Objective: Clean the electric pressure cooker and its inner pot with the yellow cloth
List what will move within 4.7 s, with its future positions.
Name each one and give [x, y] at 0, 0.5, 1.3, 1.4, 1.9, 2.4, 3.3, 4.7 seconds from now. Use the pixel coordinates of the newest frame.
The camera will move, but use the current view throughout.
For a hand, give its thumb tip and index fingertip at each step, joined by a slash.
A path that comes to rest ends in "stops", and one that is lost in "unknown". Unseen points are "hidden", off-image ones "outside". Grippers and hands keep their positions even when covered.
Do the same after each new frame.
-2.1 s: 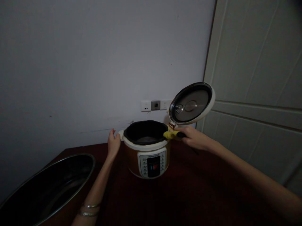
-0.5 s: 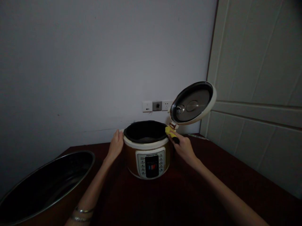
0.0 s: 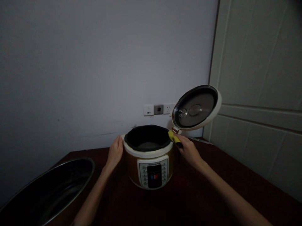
yellow cloth with black trim: [175, 139] [175, 145] [179, 131] [184, 136] [166, 120] [171, 134] [171, 117] [179, 135]
left hand: [121, 138]/[123, 136] [121, 139]/[122, 137] [122, 139]/[121, 136] [121, 139]/[121, 136] [139, 116]/[140, 110] [167, 129]/[170, 133] [162, 122]/[172, 118] [181, 142]/[176, 140]
right hand: [179, 145]/[173, 136] [177, 148]/[171, 143] [166, 131]/[165, 131] [168, 133]/[166, 133] [168, 123]/[168, 119] [169, 139]/[167, 132] [198, 157]/[197, 160] [194, 163]/[193, 166]

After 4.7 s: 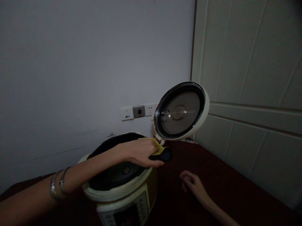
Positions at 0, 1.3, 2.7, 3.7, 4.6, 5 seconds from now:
yellow cloth with black trim: [161, 152] [155, 138] [167, 160] [185, 188] [146, 182] [156, 165]
left hand: [163, 165]/[157, 160] [152, 140]/[155, 140] [153, 161]/[165, 156] [81, 195]/[96, 182] [91, 164]/[93, 153] [88, 163]/[89, 154]
right hand: [181, 177]/[181, 179] [179, 182]/[178, 185] [180, 181]/[177, 179] [189, 183]/[191, 184] [145, 205]/[136, 197] [153, 177]/[150, 163]

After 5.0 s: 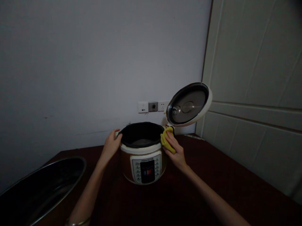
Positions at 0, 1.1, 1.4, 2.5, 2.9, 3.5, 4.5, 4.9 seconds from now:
yellow cloth with black trim: [168, 139] [124, 141] [131, 149] [168, 144] [165, 152] [167, 145] [167, 147] [171, 138]
left hand: [120, 134]/[119, 129] [115, 134]/[118, 134] [116, 134]/[119, 134] [116, 133]/[119, 134] [115, 132]/[114, 126] [140, 155]/[142, 154] stops
right hand: [165, 148]/[164, 137] [116, 153]/[115, 144] [127, 158]/[122, 152] [166, 151]/[164, 142] [163, 159]/[160, 149] [170, 153]/[164, 145] [168, 156]/[163, 147] [173, 145]/[169, 137]

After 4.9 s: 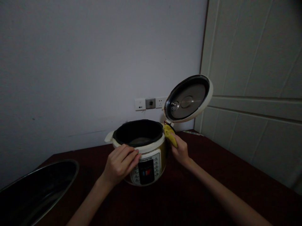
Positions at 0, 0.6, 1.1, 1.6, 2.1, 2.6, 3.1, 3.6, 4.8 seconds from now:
yellow cloth with black trim: [170, 136] [170, 139] [149, 158] [131, 158] [161, 146] [157, 153] [117, 146] [114, 148] [166, 126]
left hand: [138, 156]/[139, 153] [137, 155]/[139, 155] [113, 139]/[116, 132] [113, 138]/[112, 133] [112, 137]/[113, 133] [107, 136]/[108, 132] unknown
right hand: [172, 143]/[168, 135] [169, 147]/[165, 140] [149, 168]/[138, 161] [127, 170]/[120, 161] [166, 157]/[158, 150] [160, 166]/[149, 157] [103, 159]/[106, 149] [106, 161]/[107, 151] [165, 131]/[160, 128]

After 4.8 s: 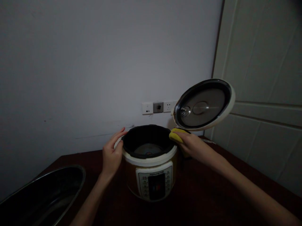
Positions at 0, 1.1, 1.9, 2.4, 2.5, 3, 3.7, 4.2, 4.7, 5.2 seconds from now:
yellow cloth with black trim: [178, 135] [182, 141] [167, 167] [153, 167] [155, 166] [159, 177] [91, 134] [116, 145] [119, 151] [129, 163]
left hand: [122, 140]/[127, 133] [128, 142]/[135, 137] [128, 141]/[135, 138] [120, 137]/[125, 133] [121, 142]/[127, 135] [148, 174]/[156, 155] [92, 138]/[90, 139] [122, 151]/[125, 142] [124, 158]/[128, 155] [136, 171]/[136, 161]
right hand: [178, 140]/[172, 136] [188, 150]/[174, 142] [166, 179]/[155, 166] [153, 179]/[139, 167] [162, 178]/[145, 162] [166, 179]/[154, 171] [175, 161]/[167, 155] [186, 141]/[181, 135] [187, 139]/[183, 135] [186, 141]/[180, 136]

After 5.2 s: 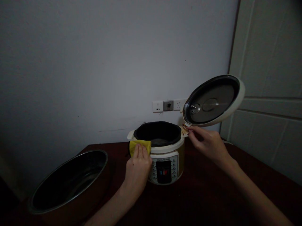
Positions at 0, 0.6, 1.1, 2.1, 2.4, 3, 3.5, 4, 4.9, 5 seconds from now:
yellow cloth with black trim: [140, 148] [168, 152] [179, 156] [160, 161] [160, 156] [163, 179] [162, 175] [165, 155] [158, 158] [160, 166]
left hand: [146, 154]/[146, 148] [184, 159]/[182, 147] [188, 166]/[194, 161] [142, 135]/[141, 129] [142, 136]/[142, 130] [143, 137]/[140, 128] [143, 137]/[141, 130] [131, 131]/[134, 131] [131, 135]/[134, 132] [131, 135]/[134, 132]
right hand: [190, 133]/[185, 129] [195, 140]/[190, 136] [195, 175]/[189, 152] [161, 175]/[154, 162] [158, 167]/[150, 160] [164, 189]/[154, 184] [158, 191]/[150, 181] [165, 169]/[155, 164] [153, 175]/[147, 171] [155, 183]/[149, 178]

